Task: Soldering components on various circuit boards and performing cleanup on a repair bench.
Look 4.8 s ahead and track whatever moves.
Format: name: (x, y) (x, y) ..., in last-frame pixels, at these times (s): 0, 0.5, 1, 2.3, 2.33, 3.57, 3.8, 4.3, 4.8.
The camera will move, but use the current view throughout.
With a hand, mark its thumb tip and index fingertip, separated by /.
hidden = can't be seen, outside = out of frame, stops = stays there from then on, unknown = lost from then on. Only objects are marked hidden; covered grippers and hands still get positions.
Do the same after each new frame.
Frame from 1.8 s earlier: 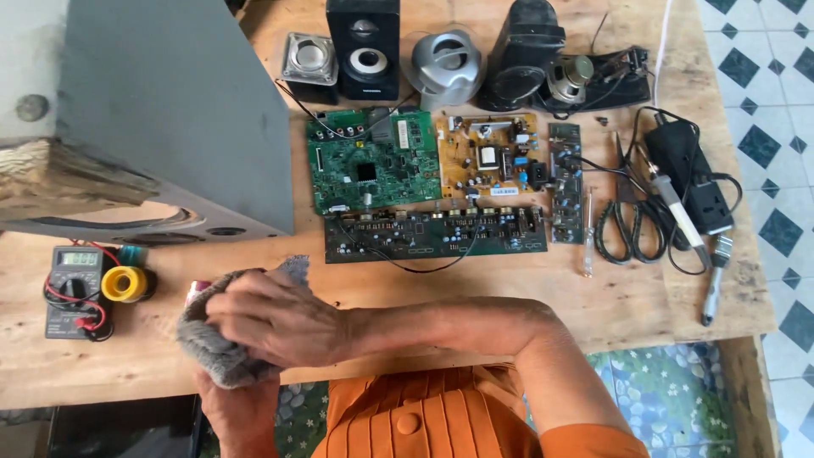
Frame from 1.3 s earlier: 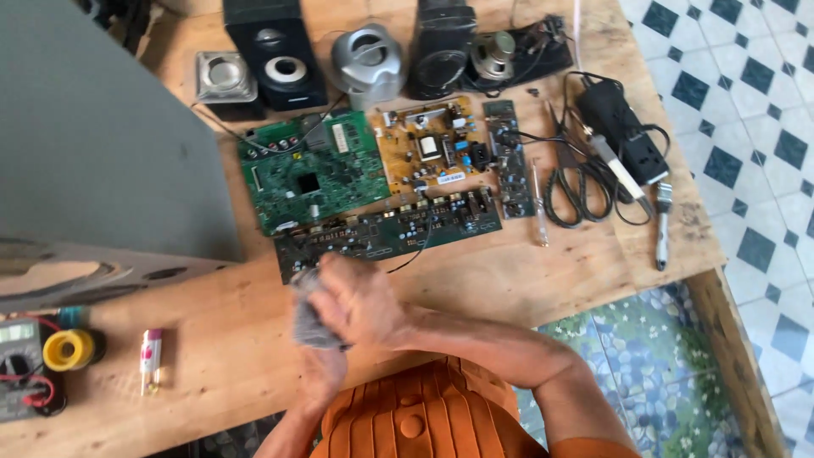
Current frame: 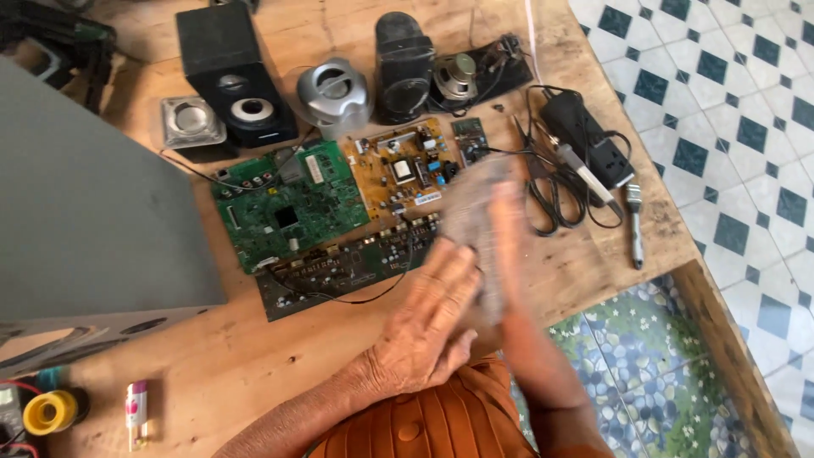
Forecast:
grey cleaning cloth: (476, 232) (578, 271) (563, 266) (591, 260) (591, 260) (566, 256) (317, 350) outside outside
white-handled soldering iron: (582, 173) (582, 173) (582, 173) (609, 169) (617, 168) (374, 329) (361, 373) stops
left hand: (470, 334)/(470, 279) (441, 338)/(455, 315) (405, 322)/(421, 309) (411, 314)/(421, 306) (411, 313)/(422, 304) (384, 318)/(368, 322) (297, 335)/(301, 316) (132, 449)/(118, 432) outside
right hand: (507, 199)/(494, 192) (571, 246)/(599, 249) (554, 244)/(575, 237) (614, 177)/(623, 177) (621, 174)/(632, 172) (561, 182)/(555, 166) (352, 284)/(340, 237) (169, 380)/(129, 356) (101, 423)/(117, 421)

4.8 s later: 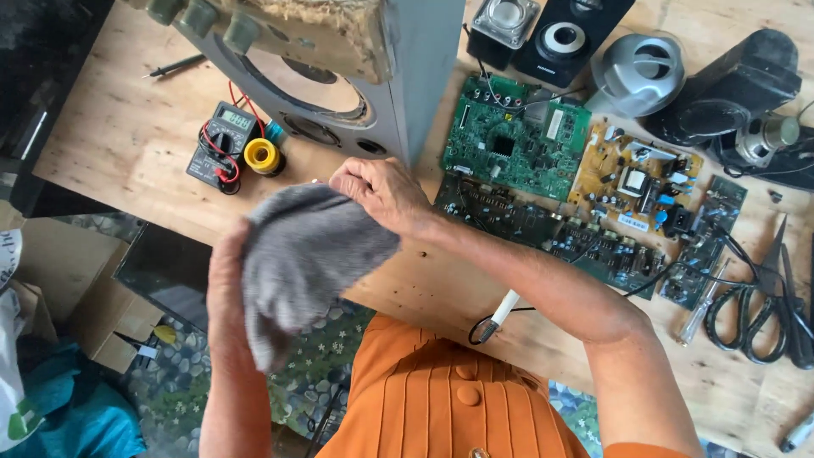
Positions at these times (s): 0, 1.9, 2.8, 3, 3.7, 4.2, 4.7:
grey cleaning cloth: (305, 261) hidden hidden hidden (244, 121) stops
white-handled soldering iron: (509, 303) (529, 298) (720, 280) (718, 141) (743, 185) outside outside
right hand: (332, 179)/(334, 187) (536, 272)/(526, 264) (683, 275)/(686, 255) outside/(793, 271) (701, 192)/(690, 175) (771, 145)/(764, 136) outside

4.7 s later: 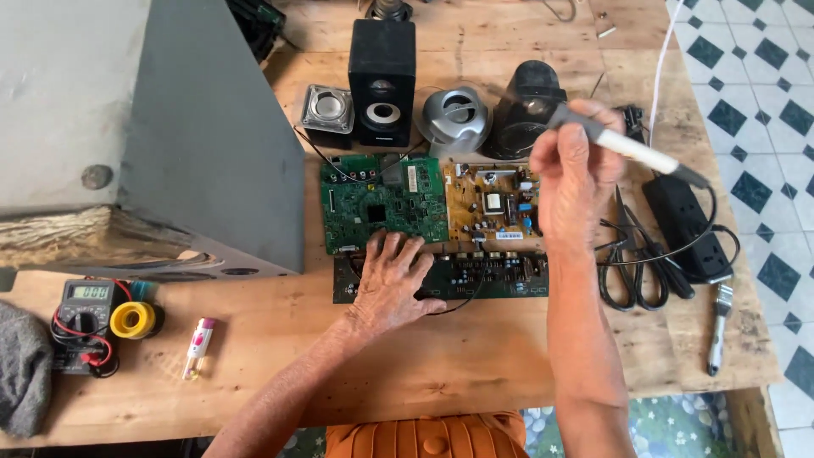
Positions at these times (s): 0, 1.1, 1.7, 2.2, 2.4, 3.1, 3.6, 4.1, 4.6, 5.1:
white-handled soldering iron: (613, 141) (685, 170) (703, 176) (721, 176) (723, 176) (601, 159) (536, 185) (541, 181) (537, 184) (530, 189)
left hand: (441, 304)/(424, 262) (447, 161)/(440, 129) (471, 161)/(446, 103) (470, 163)/(446, 108) (464, 167)/(446, 107) (448, 261)/(439, 243) (451, 283)/(435, 253) (449, 278)/(434, 253) (445, 282)/(436, 253) (267, 340)/(266, 332)
right hand: (578, 122)/(571, 105) (654, 153)/(651, 152) (680, 157)/(679, 158) (692, 156)/(689, 158) (694, 157)/(690, 157) (549, 150)/(544, 150) (501, 177)/(505, 170) (506, 168)/(510, 165) (505, 175)/(507, 170) (503, 178)/(501, 175)

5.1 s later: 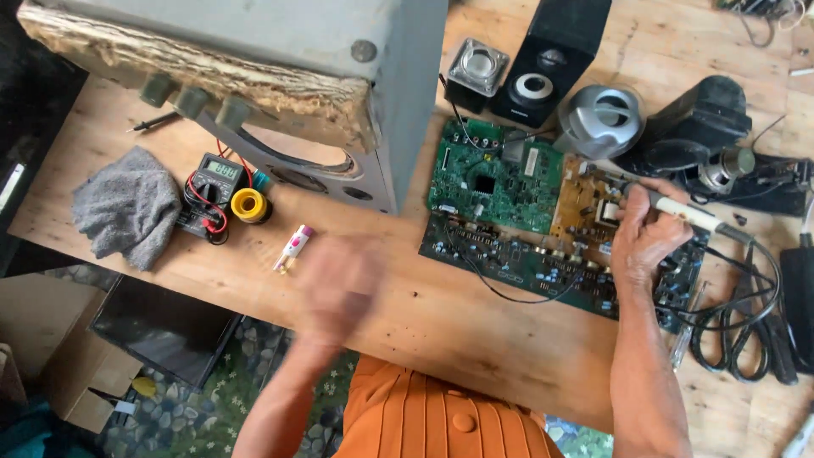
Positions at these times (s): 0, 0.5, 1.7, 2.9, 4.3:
white-handled soldering iron: (672, 207) (676, 212) (669, 261) (628, 256) (610, 250)
yellow solder spool: (248, 205) (252, 202) (509, 235) (511, 220) (508, 212)
left hand: (371, 258)/(373, 251) (261, 219)/(248, 197) (506, 250)/(514, 232) (507, 233)/(520, 213) (508, 225)/(517, 205)
right hand: (644, 187)/(643, 183) (646, 190)/(645, 186) (628, 236)/(624, 230) (591, 232)/(593, 223) (576, 225)/(585, 214)

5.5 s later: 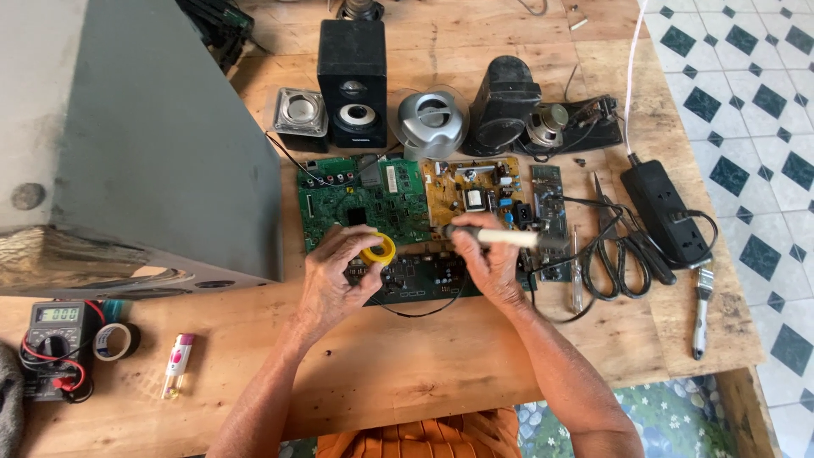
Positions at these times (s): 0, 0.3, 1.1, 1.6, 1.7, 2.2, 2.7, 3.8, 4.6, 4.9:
white-handled soldering iron: (496, 237) (529, 218) (485, 232) (476, 238) (476, 238) (474, 239) (472, 241) (468, 246) (463, 255) (462, 256)
yellow solder spool: (376, 248) (379, 271) (368, 271) (358, 275) (359, 276) (357, 273) (353, 270) (344, 268) stops
left hand: (382, 260)/(383, 241) (376, 279)/(380, 253) (369, 284)/(372, 253) (357, 288)/(359, 259) (358, 287)/(360, 259) (356, 287)/(356, 258) (353, 283)/(354, 254) (345, 281)/(346, 254) stops
right hand: (459, 230)/(458, 224) (492, 218)/(482, 227) (451, 237)/(445, 238) (438, 246)/(433, 244) (438, 246)/(433, 243) (436, 249)/(431, 245) (437, 248)/(432, 245) (432, 254)/(427, 247) (424, 262)/(420, 252) (425, 262)/(420, 252)

